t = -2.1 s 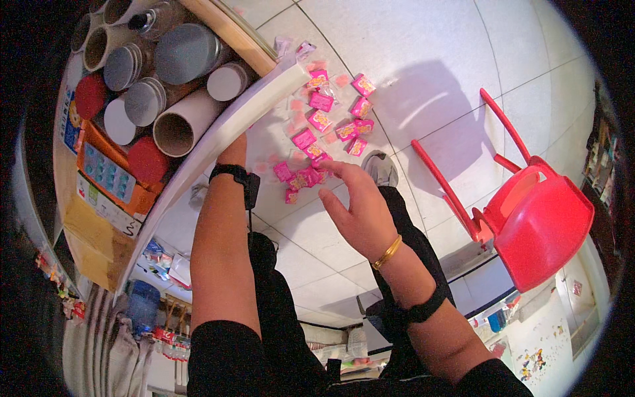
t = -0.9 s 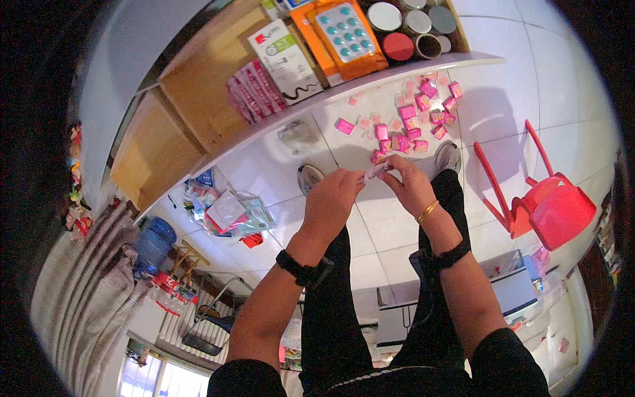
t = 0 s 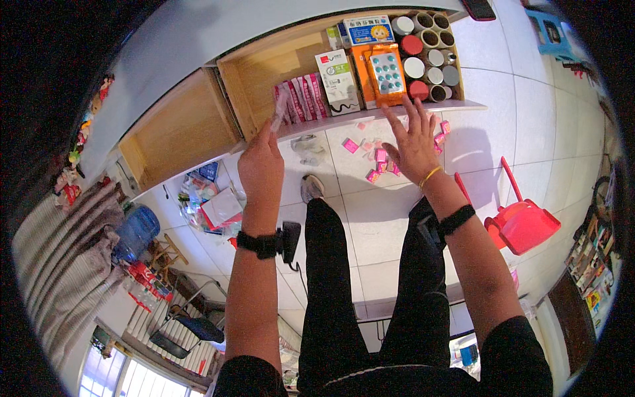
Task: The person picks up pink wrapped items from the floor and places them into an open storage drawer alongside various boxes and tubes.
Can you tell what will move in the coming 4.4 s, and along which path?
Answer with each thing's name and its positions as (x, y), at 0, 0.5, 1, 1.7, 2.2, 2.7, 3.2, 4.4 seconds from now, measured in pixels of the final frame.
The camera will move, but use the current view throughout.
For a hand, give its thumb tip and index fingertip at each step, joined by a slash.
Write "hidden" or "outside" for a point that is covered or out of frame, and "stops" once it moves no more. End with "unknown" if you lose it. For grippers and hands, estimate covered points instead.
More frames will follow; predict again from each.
pink and white stick packet: (433, 101) (433, 101) (433, 101) (433, 101) (433, 101) (433, 101) (433, 101) (437, 156)
left hand: (272, 146)/(268, 132) (268, 107)/(266, 103) (281, 116)/(282, 116) (374, 147)/(379, 135) (417, 153)/(414, 145) (438, 132)/(436, 129) (440, 120)/(436, 117) (451, 156)/(447, 156)
right hand: (385, 151)/(383, 113) (375, 147)/(373, 101) unknown

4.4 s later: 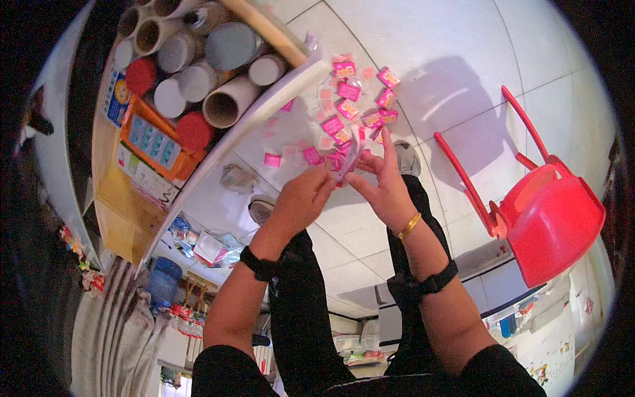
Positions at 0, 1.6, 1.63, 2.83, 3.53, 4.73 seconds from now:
pink and white stick packet: (349, 157) (127, 206) (127, 205) hidden hidden hidden
pink and white stick packet: (314, 43) (314, 43) (314, 43) (314, 43) (324, 46) (316, 119)
left hand: (328, 191)/(323, 192) (127, 234)/(128, 232) (129, 233)/(130, 231) (289, 162)/(282, 151) (329, 72)/(321, 64) (309, 150)/(301, 151)
right hand: (341, 185)/(376, 138) (239, 245)/(240, 232) (240, 245)/(240, 231) (319, 206)/(320, 185) (409, 147)/(408, 132) (356, 186)/(359, 168)

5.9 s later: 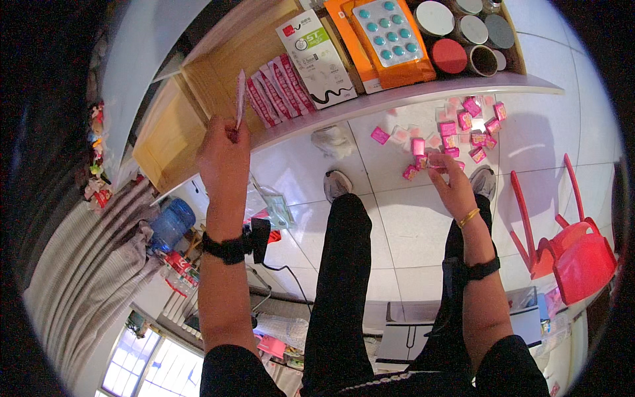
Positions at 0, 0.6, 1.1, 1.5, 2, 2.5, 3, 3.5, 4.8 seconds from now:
pink and white stick packet: (240, 99) (249, 97) (253, 102) stops
pink and white stick packet: hidden hidden hidden hidden hidden hidden (460, 91) (452, 98) (209, 245)
left hand: (238, 133)/(228, 139) (262, 125)/(252, 119) (333, 121)/(324, 112) (474, 160)/(469, 151) (464, 118)/(461, 107) (448, 97)/(449, 77) (452, 95)/(449, 91) (445, 112)/(439, 103) (198, 288)/(198, 275)
right hand: (428, 179)/(431, 167) (434, 178)/(437, 165) (454, 180)/(456, 166) (497, 177)/(496, 166) (537, 180)/(536, 169) (543, 180)/(542, 170) (539, 178)/(539, 170) (526, 186)/(528, 174) (332, 260)/(310, 228)

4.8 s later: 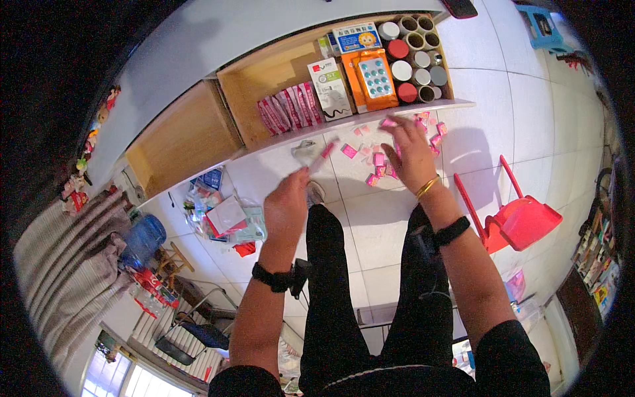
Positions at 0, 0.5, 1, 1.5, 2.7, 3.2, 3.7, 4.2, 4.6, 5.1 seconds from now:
pink and white stick packet: (322, 157) (259, 102) (264, 102) (276, 106) hidden hidden hidden hidden hidden hidden
pink and white stick packet: (425, 131) (425, 131) (425, 131) (425, 131) (425, 131) (425, 131) (425, 131) (425, 127) (424, 126) (431, 167)
left hand: (302, 189)/(300, 182) (264, 122)/(264, 121) (286, 121)/(285, 111) (298, 123)/(299, 119) (451, 168)/(449, 166) (461, 151)/(458, 150) (453, 136)/(447, 133) (451, 137)/(443, 133) (449, 136)/(442, 134) (448, 166)/(446, 161)
right hand: (382, 152)/(380, 137) (380, 136)/(382, 100) (385, 142)/(385, 101) (399, 145)/(395, 103) (469, 199)/(485, 179) (478, 189)/(491, 175) (480, 177)/(489, 166) (485, 175)/(493, 166) (477, 172)/(485, 162) (458, 165)/(463, 157)

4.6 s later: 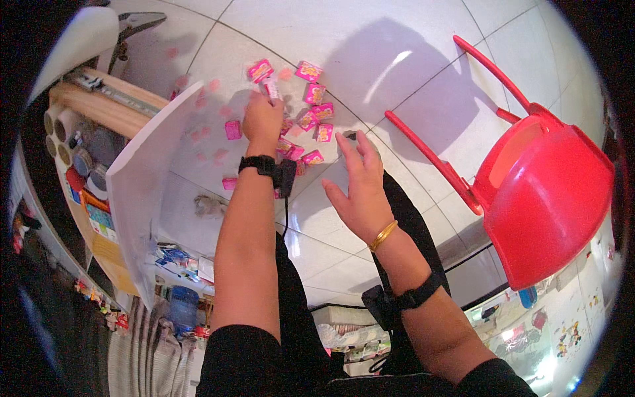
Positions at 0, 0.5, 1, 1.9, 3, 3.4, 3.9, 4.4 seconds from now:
pink and white stick packet: (270, 90) (262, 193) (204, 268) (110, 270) (119, 258) (112, 270) hidden hidden
left hand: (273, 107)/(261, 111) (244, 226)/(234, 222) (181, 305)/(176, 299) (111, 289)/(107, 288) (112, 265)/(103, 252) (105, 286)/(97, 277) (189, 282)/(184, 273) (219, 185)/(215, 171)
right hand: (322, 193)/(338, 143) (240, 235)/(253, 196) (199, 278)/(200, 273) (188, 273)/(187, 264) (181, 265)/(180, 256) (189, 272)/(188, 261) (223, 273)/(222, 258) (294, 251)/(295, 234)

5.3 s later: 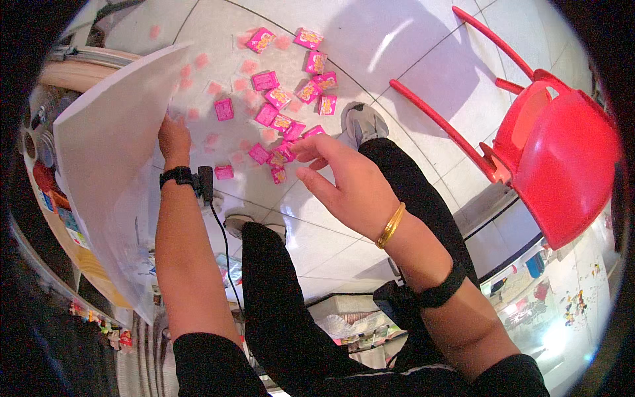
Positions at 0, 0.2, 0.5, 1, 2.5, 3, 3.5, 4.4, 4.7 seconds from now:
pink and white stick packet: (174, 112) (168, 112) (179, 103) (172, 117) (98, 348) (93, 291) (93, 284) (101, 278) (101, 278)
left hand: (180, 121)/(163, 112) (173, 122)/(158, 113) (179, 122)/(166, 117) (173, 137)/(167, 138) (115, 369)/(111, 361) (110, 317)/(103, 301) (109, 303)/(93, 291) outside (159, 385)/(153, 380)
right hand: (296, 183)/(296, 162) (280, 178)/(281, 158) (274, 174)/(277, 155) (240, 203)/(241, 181) (103, 373)/(82, 363) (110, 362)/(86, 345) (109, 359)/(82, 343) outside/(95, 395) outside

